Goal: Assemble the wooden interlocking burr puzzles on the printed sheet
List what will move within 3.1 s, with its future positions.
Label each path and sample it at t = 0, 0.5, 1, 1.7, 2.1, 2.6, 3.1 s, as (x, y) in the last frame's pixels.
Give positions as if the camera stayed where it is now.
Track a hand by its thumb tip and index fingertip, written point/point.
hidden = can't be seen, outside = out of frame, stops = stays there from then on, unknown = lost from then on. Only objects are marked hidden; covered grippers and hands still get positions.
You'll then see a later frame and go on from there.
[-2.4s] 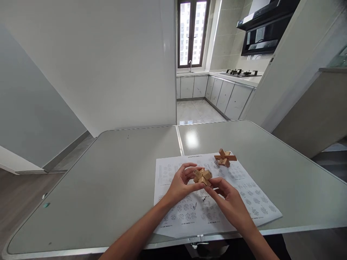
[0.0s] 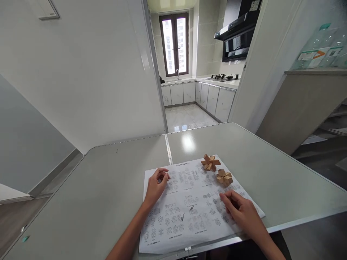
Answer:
left hand: (168, 174)/(169, 173) (169, 174)/(170, 176) (166, 171)/(167, 172) (166, 172)/(167, 174) (168, 176)/(169, 178) (166, 181)/(166, 181) (166, 185)/(164, 187)

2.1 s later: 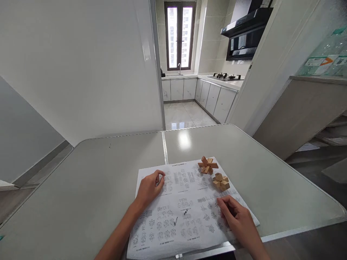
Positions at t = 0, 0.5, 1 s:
left hand: (163, 177)/(164, 179) (160, 182)/(161, 182) (160, 186)/(157, 189)

